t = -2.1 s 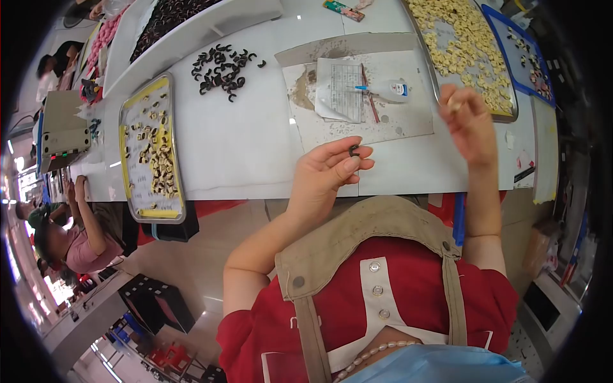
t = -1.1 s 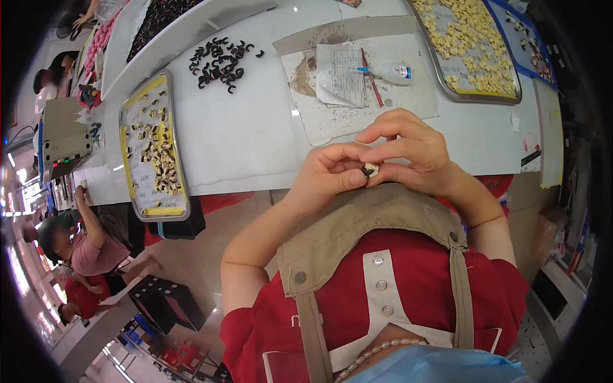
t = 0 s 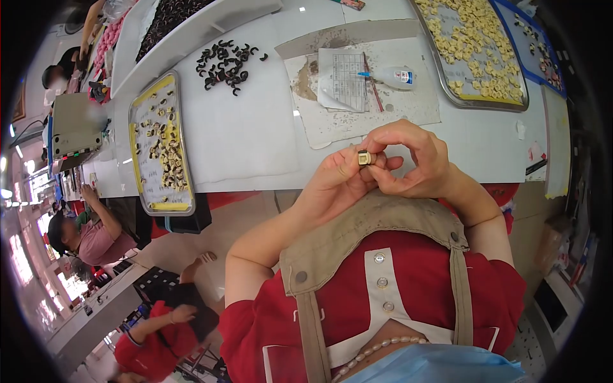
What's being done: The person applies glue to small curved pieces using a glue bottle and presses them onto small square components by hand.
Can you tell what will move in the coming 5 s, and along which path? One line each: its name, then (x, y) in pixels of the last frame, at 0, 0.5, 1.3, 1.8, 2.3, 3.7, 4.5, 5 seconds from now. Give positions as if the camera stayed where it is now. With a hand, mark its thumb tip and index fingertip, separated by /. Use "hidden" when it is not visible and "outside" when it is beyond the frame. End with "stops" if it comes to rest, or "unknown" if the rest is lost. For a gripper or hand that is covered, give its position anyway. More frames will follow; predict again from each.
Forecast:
white glue bottle with blue nozzle: (395, 78) (395, 78) (395, 78) (395, 84) (421, 148) (403, 167) (393, 172) (398, 167)
left hand: (352, 158)/(380, 159) (293, 153)/(299, 147) (208, 89)/(204, 89) (279, 131)/(279, 122) (344, 158)/(347, 140) (346, 165)/(343, 141) stops
right hand: (377, 158)/(381, 137) (363, 162)/(369, 114) (405, 134)/(404, 114) (398, 93)/(405, 76) (416, 156)/(422, 141) (397, 173)/(408, 162) (385, 176)/(396, 167) (391, 169)/(402, 163)

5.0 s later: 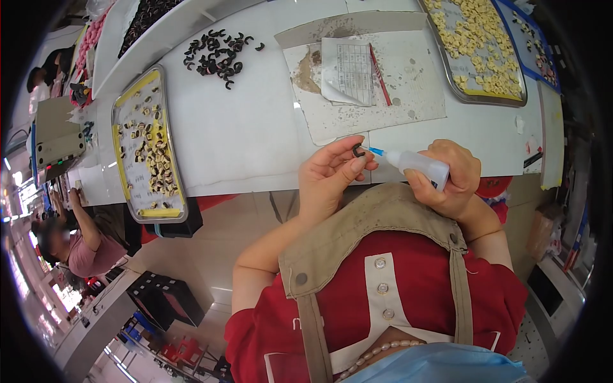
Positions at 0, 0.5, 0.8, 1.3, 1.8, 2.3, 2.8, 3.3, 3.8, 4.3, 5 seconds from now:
white glue bottle with blue nozzle: (419, 167) (422, 173) (417, 177) (422, 172) (400, 76) (399, 67) stops
small black curved piece: (357, 150) (356, 151) (356, 152) (357, 152) (339, 142) (352, 143) (375, 138) (368, 145) (376, 174) (384, 182) (359, 145)
small cream square component: hidden hidden hidden hidden hidden (464, 79) (403, 140) (376, 148) (381, 172) (386, 181) (359, 152)
left hand: (361, 162)/(358, 137) (359, 163)/(355, 137) (359, 164)/(355, 139) (359, 163)/(355, 139) (345, 156)/(338, 125) (358, 153)/(352, 129) (378, 150)/(378, 128) (369, 155)/(371, 137) (379, 177)/(385, 159) (392, 187)/(392, 146) (362, 149)/(365, 115)
right hand: (409, 168)/(423, 162) (413, 178)/(424, 169) (407, 182)/(418, 173) (414, 175)/(424, 168) (406, 81)/(410, 69) (470, 82)/(468, 73) (416, 136)/(413, 117) (389, 148)/(377, 134) (392, 177)/(387, 161) (399, 188)/(395, 174) (382, 164)/(394, 137)

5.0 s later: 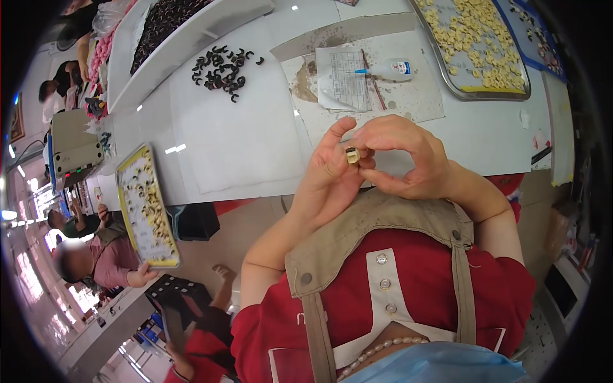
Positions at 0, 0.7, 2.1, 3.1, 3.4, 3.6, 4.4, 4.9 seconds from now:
white glue bottle with blue nozzle: (391, 70) (391, 70) (391, 70) (422, 158) (415, 170) (408, 173) (411, 171) (417, 175)
small black curved piece: (351, 150) (356, 154) (245, 140) stops
small cream square component: (352, 157) (357, 159) (246, 140) stops
small black curved piece: hidden hidden (232, 95) (357, 154) stops
left hand: (345, 156)/(354, 122) (343, 156)/(359, 133) (233, 99)/(227, 97) (358, 162)/(357, 143) (356, 167)/(355, 145) stops
right hand: (369, 168)/(372, 142) (368, 163)/(372, 141) (414, 98)/(411, 72) (416, 163)/(427, 153) (409, 174)/(422, 166) (403, 176)/(416, 169) (405, 175)/(418, 168) (412, 181)/(423, 173)

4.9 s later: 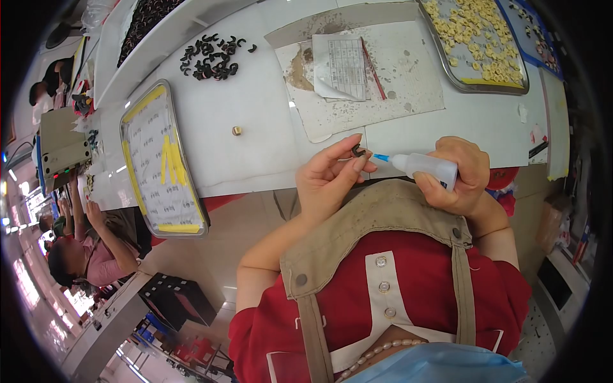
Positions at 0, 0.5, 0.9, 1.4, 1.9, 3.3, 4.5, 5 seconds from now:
white glue bottle with blue nozzle: (426, 168) (426, 165) (409, 78) (395, 70) stops
small black curved piece: (357, 150) (358, 151) (346, 145) (348, 134) (367, 128) (371, 141) (219, 143) (232, 143)
small cream square component: hidden hidden hidden (458, 42) (422, 125) (372, 148) (218, 144) (232, 144)
left hand: (361, 162)/(355, 137) (361, 163)/(355, 138) (352, 156)/(346, 130) (350, 146)/(350, 121) (368, 138)/(371, 120) (367, 147)/(387, 149) (220, 151)/(214, 143) (236, 67)/(233, 62)
right hand: (418, 173)/(429, 165) (417, 170)/(430, 165) (410, 88)/(415, 77) (466, 41)/(463, 33) (421, 129)/(420, 107) (388, 160)/(396, 133) (392, 106)/(392, 71) (429, 98)/(432, 74)

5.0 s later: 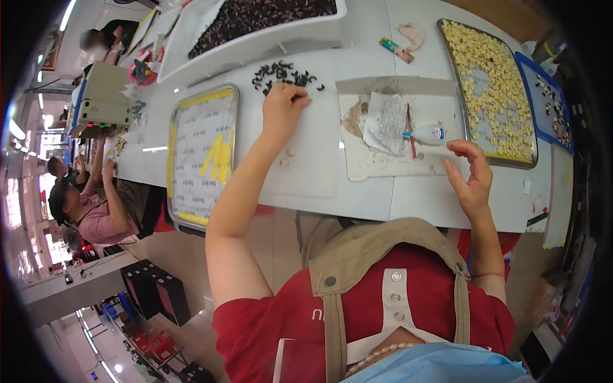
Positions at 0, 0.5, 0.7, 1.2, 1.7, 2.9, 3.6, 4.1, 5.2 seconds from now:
white glue bottle with blue nozzle: (430, 135) (430, 136) (433, 149) (445, 188) (435, 207) (438, 213) (439, 212) (430, 140) (429, 131)
small black curved piece: hidden hidden (307, 113) (388, 183) (389, 191) (390, 192) (392, 194) (374, 175) (402, 186)
left hand: (306, 99)/(304, 94) (282, 97)/(280, 89) (307, 122)/(306, 114) (388, 190)/(389, 176) (390, 200)/(389, 181) (390, 202)/(390, 185) (392, 201)/(391, 185) (375, 186)/(374, 165) (397, 189)/(406, 178)
right hand: (449, 163)/(455, 144) (432, 147)/(436, 127) (430, 157)/(439, 139) (434, 193)/(444, 184) (423, 207)/(435, 202) (426, 213)/(437, 209) (429, 209)/(439, 207) (443, 135)/(447, 128) (412, 195)/(414, 182)

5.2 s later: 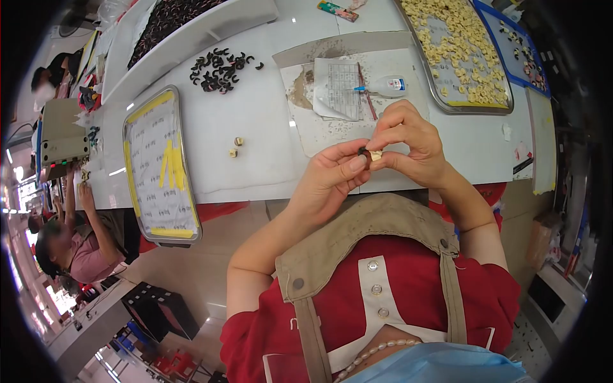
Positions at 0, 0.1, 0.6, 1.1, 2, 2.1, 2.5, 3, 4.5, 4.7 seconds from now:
small black curved piece: (364, 153) (360, 154) (364, 175) (362, 167) (326, 162) (312, 161) hidden hidden hidden hidden
small cream square component: (376, 155) (370, 155) (370, 173) (364, 173) (328, 168) (315, 166) hidden hidden hidden hidden
left hand: (358, 157)/(367, 143) (356, 157)/(367, 144) (362, 179)/(372, 162) (355, 173)/(374, 167) (316, 166)/(341, 160) (305, 168)/(323, 160) (154, 183)/(139, 176) unknown
right hand: (377, 161)/(375, 146) (371, 161)/(369, 147) (370, 181)/(369, 165) (376, 178)/(382, 153) (342, 165)/(335, 150) (329, 168)/(322, 150) (378, 204)/(371, 184) (549, 337)/(537, 352) unknown

